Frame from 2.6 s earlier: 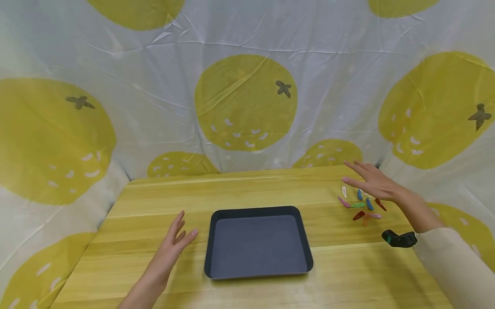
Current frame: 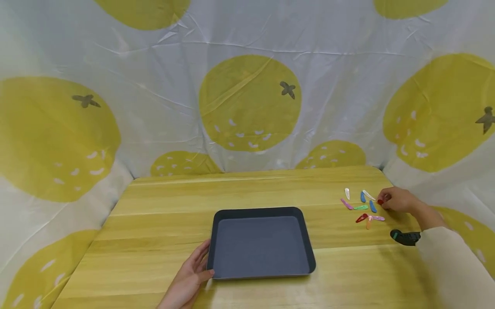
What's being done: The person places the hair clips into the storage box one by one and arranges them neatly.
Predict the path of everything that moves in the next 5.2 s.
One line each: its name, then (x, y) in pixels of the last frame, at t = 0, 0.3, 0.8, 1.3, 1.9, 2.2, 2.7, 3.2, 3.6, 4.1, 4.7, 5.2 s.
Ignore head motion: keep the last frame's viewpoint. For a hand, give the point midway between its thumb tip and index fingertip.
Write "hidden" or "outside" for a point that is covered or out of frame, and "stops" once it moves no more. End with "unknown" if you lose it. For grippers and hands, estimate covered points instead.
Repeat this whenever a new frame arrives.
red hair clip: (381, 202) (381, 196) (364, 191) (328, 186) (301, 191) (286, 196) (270, 202) (248, 210) (234, 218) (226, 232) (224, 237) (219, 240)
right hand: (378, 206) (377, 200) (356, 189) (321, 185) (295, 191) (279, 193) (264, 200) (240, 207) (227, 216) (219, 227) (216, 235) (214, 237)

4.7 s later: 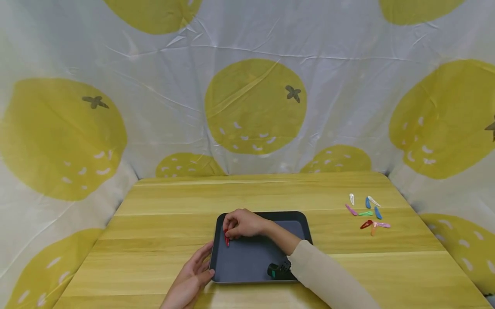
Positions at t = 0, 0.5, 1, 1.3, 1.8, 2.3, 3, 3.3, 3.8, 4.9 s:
right hand: (220, 236) (217, 239) (215, 241) (217, 240) (225, 235) (236, 229) (257, 219) (270, 213) (294, 206) (357, 206)

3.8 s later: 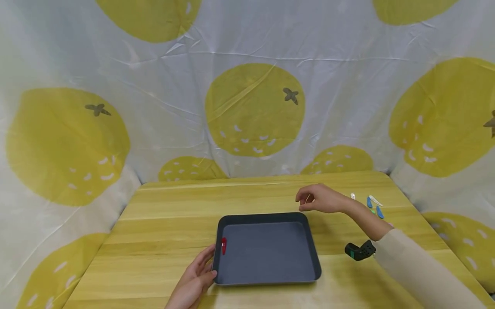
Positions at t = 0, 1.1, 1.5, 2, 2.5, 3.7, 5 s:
light pink hair clip: (385, 225) (385, 225) (385, 225) (384, 222) (384, 219) (344, 203) (289, 212)
right hand: (294, 207) (358, 206) (377, 220) (381, 226) (381, 225) (341, 206) (286, 212)

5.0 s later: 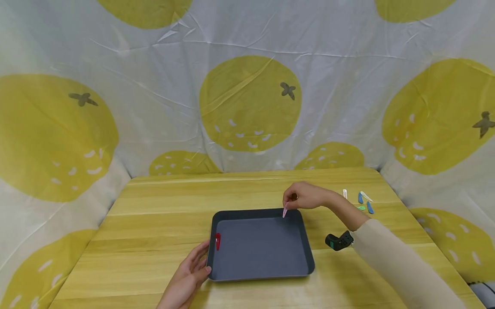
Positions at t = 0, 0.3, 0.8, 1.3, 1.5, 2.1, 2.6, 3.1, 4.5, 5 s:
light pink hair clip: (285, 210) (274, 215) (259, 224) (242, 231) (234, 233) (226, 244) stops
right hand: (281, 209) (269, 213) (254, 221) (237, 227) (229, 230) (220, 242) (218, 239) (217, 239) (241, 219) (262, 213)

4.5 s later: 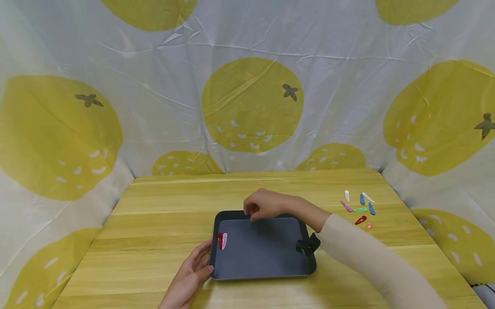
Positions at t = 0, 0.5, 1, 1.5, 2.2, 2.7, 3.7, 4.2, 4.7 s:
orange hair clip: (368, 227) (368, 227) (368, 227) (368, 227) (368, 227) (368, 227) (364, 208) (345, 204) (325, 203)
right hand: (243, 219) (263, 213) (285, 206) (314, 199) (350, 209) (366, 223) (361, 210) (342, 205) (319, 202)

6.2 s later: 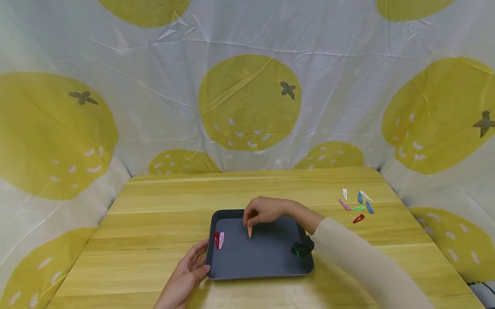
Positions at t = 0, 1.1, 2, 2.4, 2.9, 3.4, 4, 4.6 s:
orange hair clip: (250, 230) (230, 243) (226, 242) stops
right hand: (241, 226) (220, 238) (220, 238) (220, 238) (228, 232) (244, 222) (263, 215) (276, 211)

